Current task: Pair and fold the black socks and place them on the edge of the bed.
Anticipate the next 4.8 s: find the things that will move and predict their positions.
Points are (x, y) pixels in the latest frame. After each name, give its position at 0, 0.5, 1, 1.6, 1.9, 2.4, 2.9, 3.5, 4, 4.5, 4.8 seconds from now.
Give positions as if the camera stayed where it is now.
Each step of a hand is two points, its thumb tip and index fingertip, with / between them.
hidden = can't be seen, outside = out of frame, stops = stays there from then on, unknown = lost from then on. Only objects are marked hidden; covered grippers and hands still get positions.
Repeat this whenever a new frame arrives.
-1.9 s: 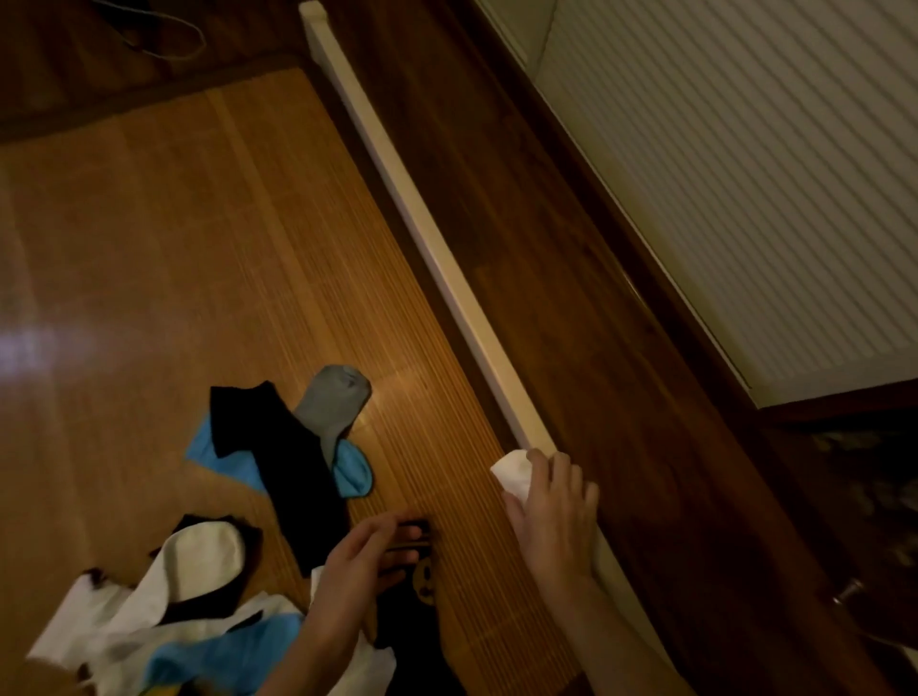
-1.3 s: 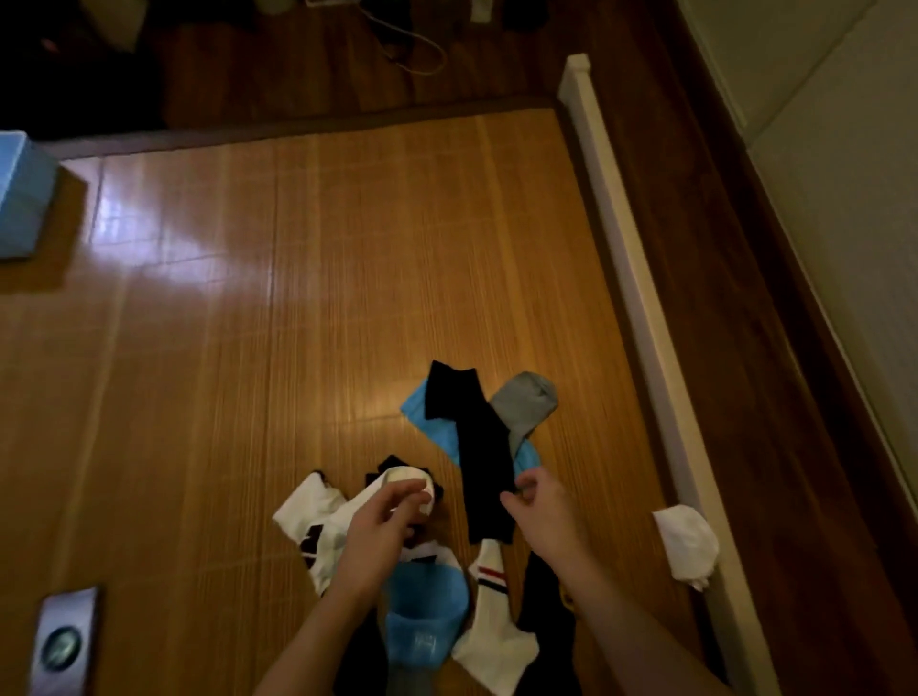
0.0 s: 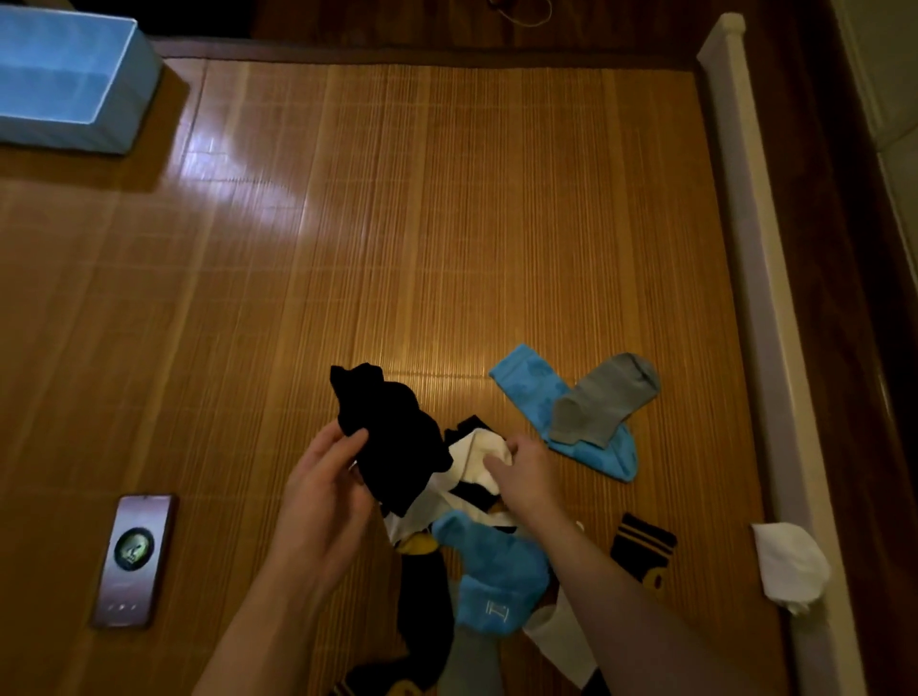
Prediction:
plain black sock: (392, 435) (377, 438) (383, 450) (447, 379) (465, 292) (830, 184) hidden hidden hidden hidden hidden
plain black sock: (468, 445) (468, 445) (481, 401) (527, 466) (711, 414) hidden hidden hidden hidden hidden hidden
left hand: (363, 433)/(374, 405) (339, 436)/(353, 406) (347, 449)/(334, 404) (486, 360)/(502, 353) (520, 252)/(533, 228) unknown
right hand: (486, 452)/(498, 452) (521, 442)/(524, 460) (506, 389)/(489, 374) (568, 551)/(534, 490) outside unknown

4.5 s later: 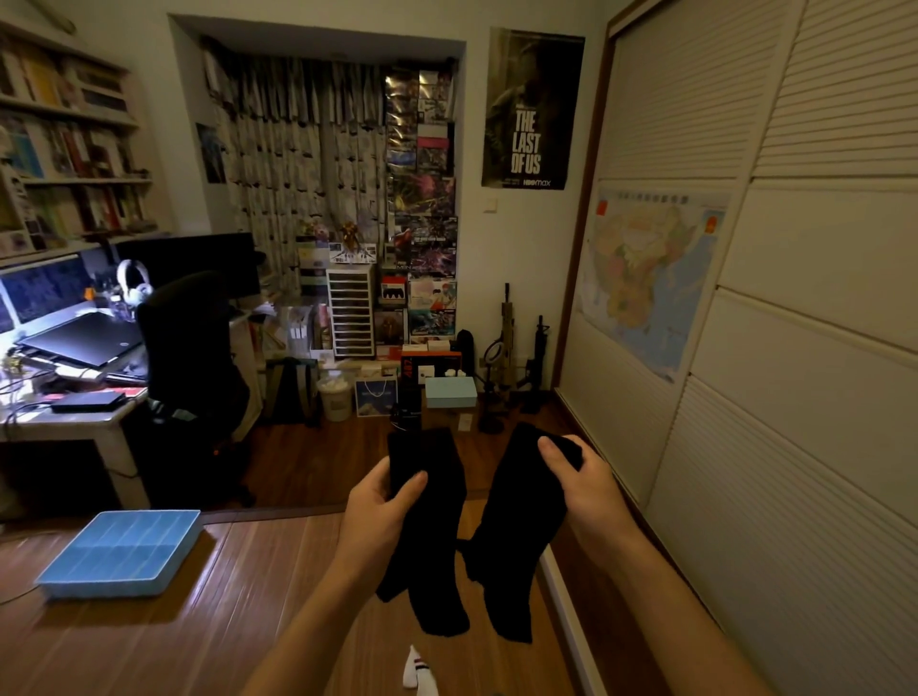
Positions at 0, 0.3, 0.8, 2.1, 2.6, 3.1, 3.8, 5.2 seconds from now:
plain black sock: (426, 528) (421, 543) (475, 571) (477, 563) (474, 561) (464, 554) (515, 519) (553, 550)
plain black sock: (515, 528) (527, 539) (491, 568) (492, 560) (488, 558) (474, 551) (523, 519) (561, 553)
left hand: (421, 479)/(429, 457) (411, 461)/(429, 452) (479, 484)/(503, 473) (465, 472)/(498, 466) (475, 475)/(494, 464) (456, 469)/(479, 463) (511, 567)/(524, 555) (512, 606)/(516, 593)
right hand: (539, 439)/(528, 447) (541, 431)/(529, 438) (488, 469)/(486, 462) (486, 457)/(486, 451) (483, 458)/(483, 452) (491, 463)/(482, 449) (549, 351)/(541, 350) (611, 406)/(608, 406)

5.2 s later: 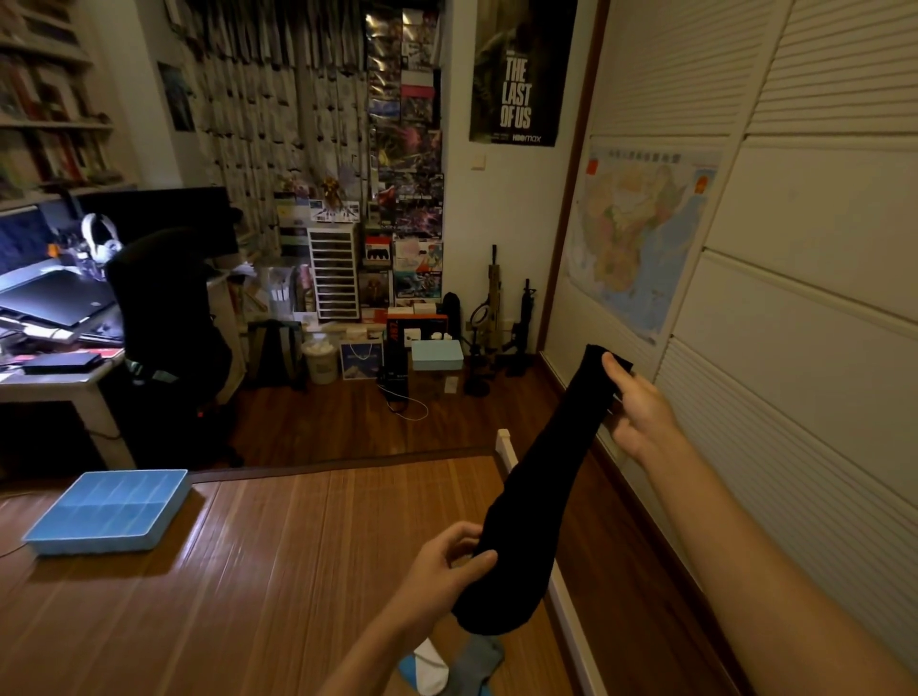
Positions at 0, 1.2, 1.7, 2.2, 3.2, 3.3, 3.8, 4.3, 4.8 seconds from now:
plain black sock: (536, 495) (524, 503) (465, 618) (441, 627) (489, 583) (491, 583) (510, 580) (506, 586) (495, 560)
plain black sock: (544, 498) (529, 505) (471, 616) (445, 627) (493, 583) (495, 583) (514, 580) (510, 586) (500, 561)
left hand: (497, 546)/(500, 535) (473, 563)/(491, 551) (463, 621)/(483, 625) (438, 594)/(474, 613) (463, 592)/(487, 574) (464, 582)/(488, 568) (497, 610)/(512, 593) (486, 624)/(512, 590) (489, 545)/(504, 559)
right hand: (596, 359)/(593, 360) (601, 394)/(594, 397) (471, 591)/(450, 569) (456, 640)/(434, 601) (504, 512)/(492, 503) (504, 514)/(491, 501) (510, 489)/(498, 473) (506, 488)/(500, 493) (498, 470)/(482, 455)

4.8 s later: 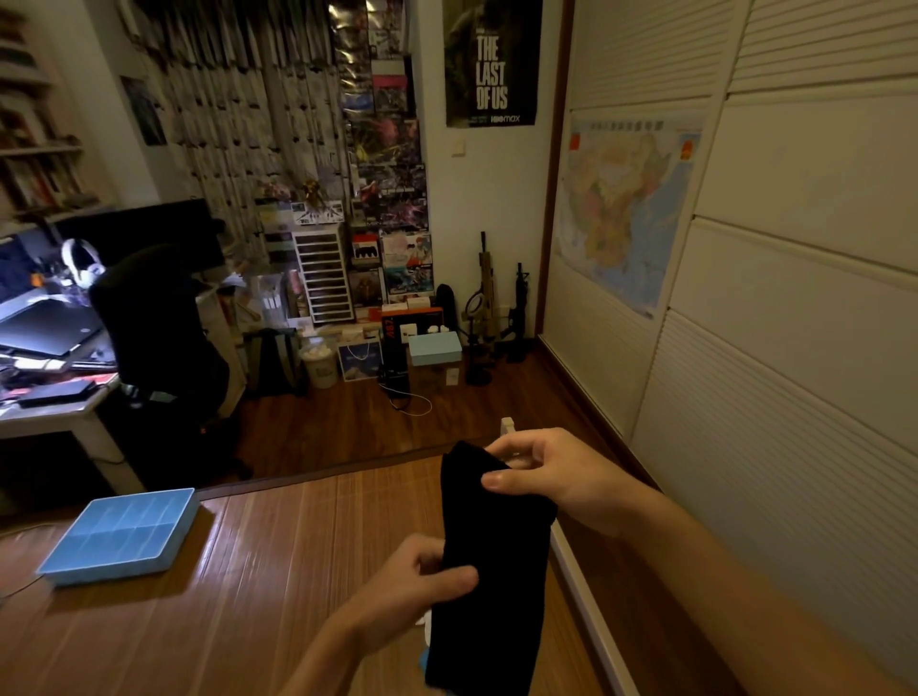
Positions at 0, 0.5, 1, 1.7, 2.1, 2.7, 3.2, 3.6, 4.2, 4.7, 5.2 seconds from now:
plain black sock: (492, 568) (500, 569) (492, 570) (470, 538) (471, 532) (478, 545) (486, 545) (461, 521) (471, 538) (484, 526) (482, 515)
plain black sock: (496, 568) (504, 569) (496, 570) (474, 537) (475, 531) (482, 545) (490, 544) (465, 521) (475, 537) (488, 526) (486, 515)
left hand: (484, 554)/(502, 565) (484, 504)/(513, 504) (464, 475)/(501, 481) (444, 460)/(475, 452) (443, 458)/(464, 449) (459, 506)/(470, 491) (455, 497)/(479, 476) (460, 497)/(475, 476) (468, 502)/(474, 487) (464, 510)/(474, 491) (473, 514)/(482, 485)
right hand: (487, 474)/(471, 459) (480, 474)/(464, 456) (481, 488)/(462, 468) (485, 474)/(481, 451) (494, 476)/(485, 453) (485, 479)/(471, 457) (467, 483)/(464, 458) (476, 499)/(453, 467) (478, 497)/(465, 467) (479, 492)/(470, 468) (492, 498)/(480, 475)

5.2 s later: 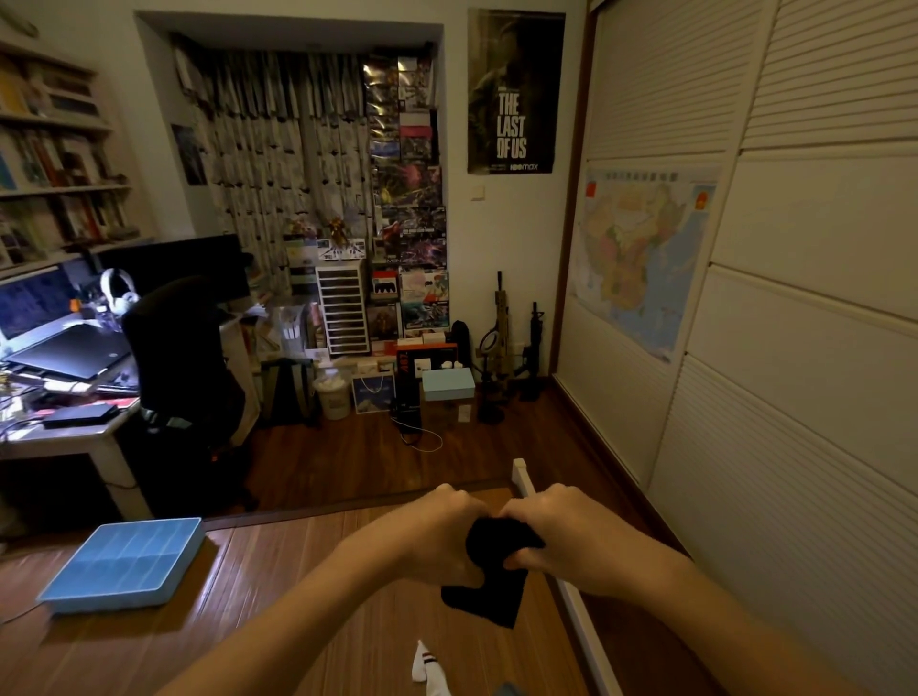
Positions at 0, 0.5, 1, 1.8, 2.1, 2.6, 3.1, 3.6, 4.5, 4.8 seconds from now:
plain black sock: (493, 568) (498, 550) (500, 547) (491, 549) (485, 551) (485, 553) (485, 569) (499, 517) stops
plain black sock: (498, 568) (500, 550) (502, 547) (494, 549) (488, 551) (488, 552) (486, 569) (502, 517) stops
left hand: (484, 566)/(494, 535) (496, 545)/(506, 499) (504, 550)/(504, 508) (491, 548)/(493, 516) (494, 582)/(496, 536) (482, 574)/(485, 545) (478, 564)/(476, 537) (480, 508)/(502, 482) (510, 581)/(499, 449) (518, 596)/(501, 448)
right hand: (504, 550)/(492, 524) (508, 537)/(492, 515) (494, 565)/(487, 521) (484, 564)/(481, 521) (495, 568)/(499, 545) (487, 582)/(495, 558) (472, 554)/(471, 527) (473, 548)/(461, 516) (473, 512)/(449, 494) (487, 496)/(445, 494)

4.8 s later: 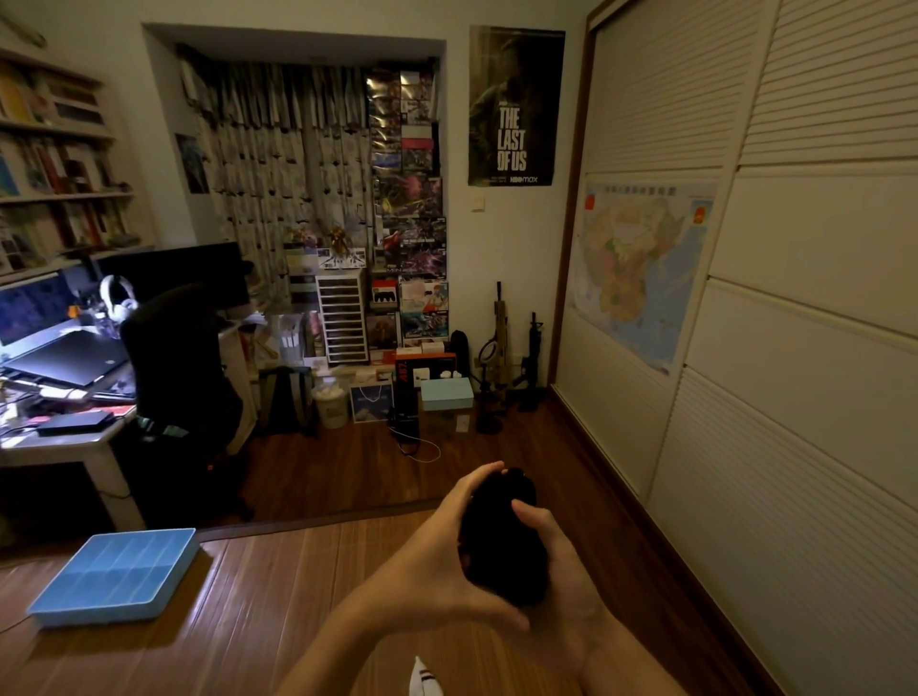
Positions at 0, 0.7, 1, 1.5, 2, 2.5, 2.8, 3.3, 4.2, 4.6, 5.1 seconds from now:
plain black sock: (501, 538) (505, 520) (487, 553) (500, 580) (486, 606) (481, 631) (453, 630) (429, 652) outside outside outside
plain black sock: (503, 538) (508, 520) (490, 553) (502, 580) (488, 606) (481, 631) (453, 630) (429, 652) outside outside outside
left hand: (524, 615)/(507, 463) (503, 543)/(482, 448) (484, 587)/(501, 515) (499, 568)/(502, 539) (483, 615)/(483, 587) (479, 622)/(484, 590) (453, 649)/(449, 642) (431, 638)/(432, 625) (434, 684)/(431, 679) outside outside
right hand: (494, 512)/(449, 509) (472, 525)/(472, 516) (481, 555)/(478, 520) (493, 580)/(488, 546) (477, 598)/(479, 580) (479, 659)/(479, 637) (455, 647)/(447, 578) (419, 684)/(419, 659) outside outside outside

